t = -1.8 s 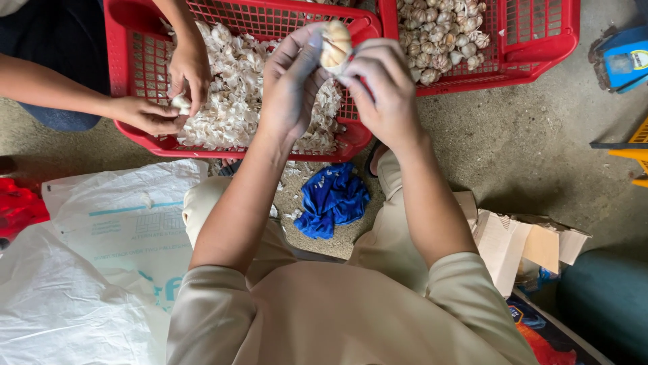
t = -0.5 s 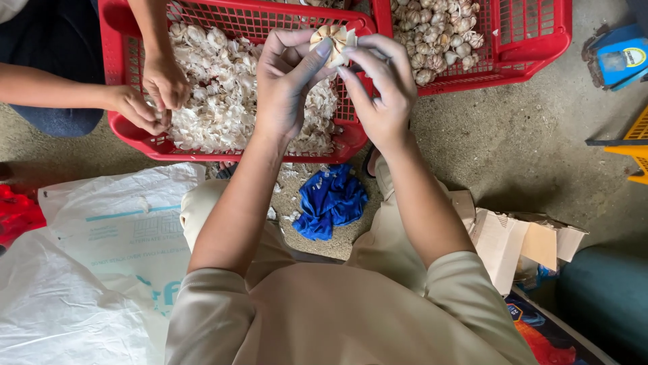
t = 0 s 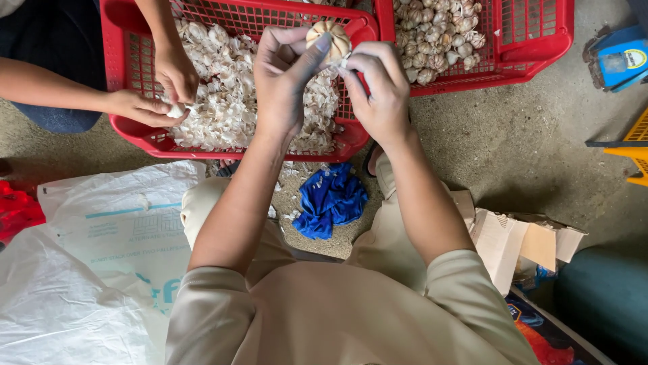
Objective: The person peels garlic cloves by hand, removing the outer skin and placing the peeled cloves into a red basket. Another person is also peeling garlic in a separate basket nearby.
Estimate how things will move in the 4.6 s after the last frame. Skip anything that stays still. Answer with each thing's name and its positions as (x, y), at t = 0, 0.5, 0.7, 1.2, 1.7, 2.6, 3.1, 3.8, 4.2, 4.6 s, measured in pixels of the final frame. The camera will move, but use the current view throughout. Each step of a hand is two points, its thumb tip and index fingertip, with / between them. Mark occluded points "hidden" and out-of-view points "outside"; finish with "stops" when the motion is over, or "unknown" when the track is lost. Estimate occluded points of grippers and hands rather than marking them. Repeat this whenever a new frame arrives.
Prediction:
cream-white garlic bulb: (329, 43) (339, 45) (355, 58) (342, 55) (336, 52) (349, 52) (355, 64) (365, 62) (363, 65) (374, 63)
left hand: (325, 44)/(309, 35) (323, 48)/(327, 32) (351, 63)/(357, 46) (345, 62)/(337, 45) (337, 56)/(329, 43) (328, 52)/(329, 52) (346, 62)/(337, 55) (352, 67)/(346, 55) (335, 59)/(335, 56) (345, 65)/(349, 50)
right hand: (344, 64)/(346, 63) (370, 50)/(373, 36) (368, 52)/(346, 61) (363, 59)/(359, 67) (369, 51)/(366, 53) (337, 74)/(352, 22) (335, 88)/(348, 31) (349, 82)/(356, 34) (344, 85)/(360, 48) (359, 88)/(368, 38)

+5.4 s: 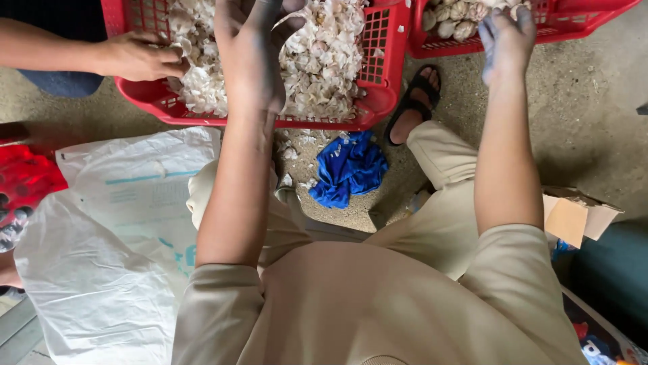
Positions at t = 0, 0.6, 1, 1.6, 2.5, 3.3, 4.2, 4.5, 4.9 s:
pink-streaked garlic bulb: hidden hidden (311, 39) outside outside outside (377, 1) (386, 2) outside
left hand: outside outside outside (356, 20)/outside (323, 6)/outside (361, 10)/(365, 0) (367, 12)/(360, 13) (375, 15)/(367, 19) (343, 11)/(342, 12)
right hand: (496, 15)/(520, 4) (319, 58)/(306, 38) (306, 54)/(301, 28) (374, 14)/outside (376, 16)/outside (378, 22)/outside (369, 31)/outside (375, 30)/outside (377, 26)/outside

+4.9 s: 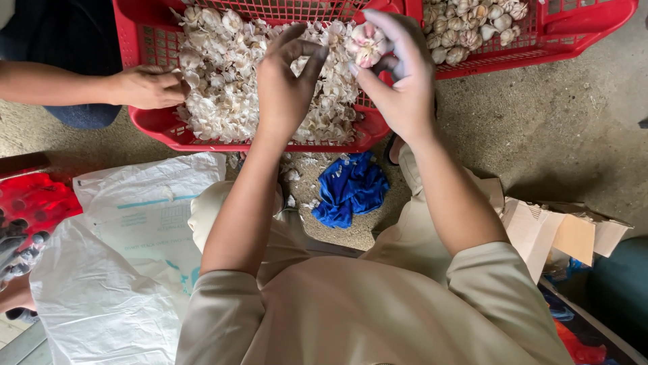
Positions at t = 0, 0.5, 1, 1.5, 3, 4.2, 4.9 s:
pink-streaked garlic bulb: (368, 45) (342, 43) (343, 46) (340, 46) (345, 46) (346, 41) (367, 53)
left hand: (325, 52)/(325, 53) (339, 56)/(339, 32) (350, 67)/(339, 42) (346, 64)/(339, 44) (334, 54)/(336, 22) (332, 47)/(324, 30) (322, 55)/(317, 45)
right hand: (354, 65)/(365, 18) (367, 53)/(364, 31) (363, 50)/(362, 43) (363, 52)/(359, 41) (365, 50)/(369, 53) (350, 62)/(351, 68) (373, 67)/(368, 45)

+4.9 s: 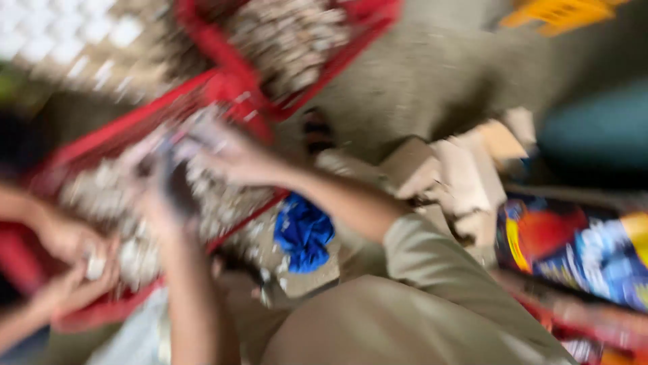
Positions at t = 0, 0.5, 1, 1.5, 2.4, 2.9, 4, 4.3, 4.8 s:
pink-streaked garlic bulb: (182, 144) (193, 132) (185, 119) (158, 143) (145, 144) (149, 142) (146, 145) (152, 140) (154, 145)
left hand: (150, 166)/(139, 162) (188, 133)/(187, 124) (167, 121)/(158, 107) (126, 155)/(135, 138) (166, 157)/(124, 131) (168, 157)/(127, 126) (164, 160)/(124, 131) (153, 159)/(134, 130) (138, 159)/(150, 138)
right hand: (188, 153)/(172, 141) (205, 143)/(195, 135) (192, 119)/(179, 110) (172, 135)/(175, 144) (168, 142)/(163, 131) (174, 132)/(169, 125) (188, 140)/(184, 130) (178, 140)/(178, 135) (167, 159)/(171, 158)

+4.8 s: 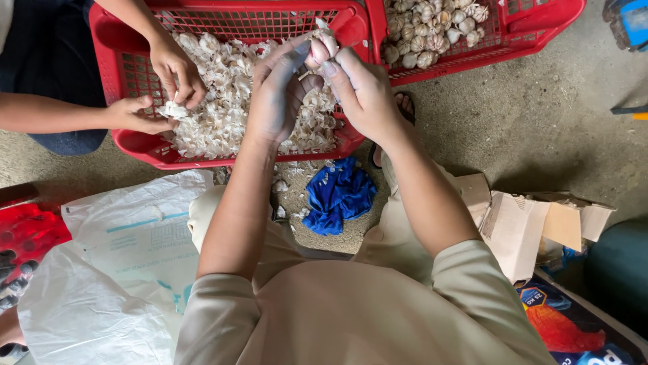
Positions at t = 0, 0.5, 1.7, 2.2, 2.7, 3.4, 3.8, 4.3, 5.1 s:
pink-streaked garlic bulb: (321, 49) (310, 36) (329, 60) (323, 59) (316, 64) (317, 68) (310, 58) stops
left hand: (298, 54)/(315, 40) (316, 61)/(305, 15) (329, 82)/(324, 40) (325, 82)/(319, 35) (329, 81)/(323, 36) (321, 87)/(323, 44) (319, 77)/(312, 39) (311, 78)/(310, 29) (321, 76)/(311, 40)
right hand: (331, 67)/(328, 70) (332, 67)/(323, 51) (341, 66)/(352, 48) (340, 70)/(344, 48) (334, 66)/(330, 57) (338, 67)/(335, 62) (344, 54)/(344, 45) (330, 65)/(326, 49) (333, 59)/(328, 57)

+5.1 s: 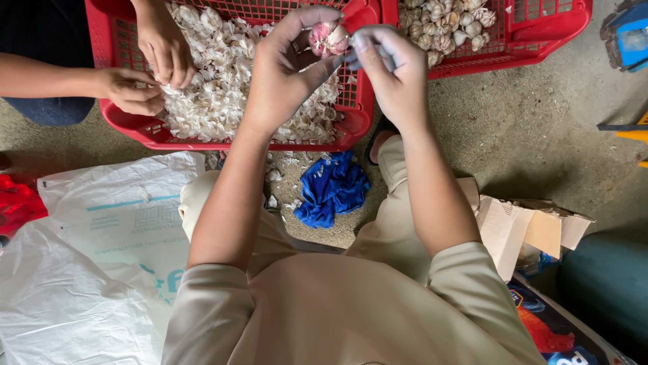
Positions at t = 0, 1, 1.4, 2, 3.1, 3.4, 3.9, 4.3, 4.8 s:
left hand: (341, 61)/(337, 20) (346, 63)/(343, 16) (353, 68)/(349, 21) (348, 69)/(348, 30) (352, 59)/(341, 25) (350, 62)/(340, 19) (342, 65)/(341, 22) (344, 64)/(341, 20) (354, 70)/(344, 16)
right hand: (356, 43)/(350, 41) (356, 53)/(356, 45) (359, 50)/(358, 46) (350, 59)/(356, 46) (376, 31)/(372, 22) (360, 45)/(356, 37) (369, 38)/(369, 32) (375, 33)/(381, 35) (371, 35)/(365, 45)

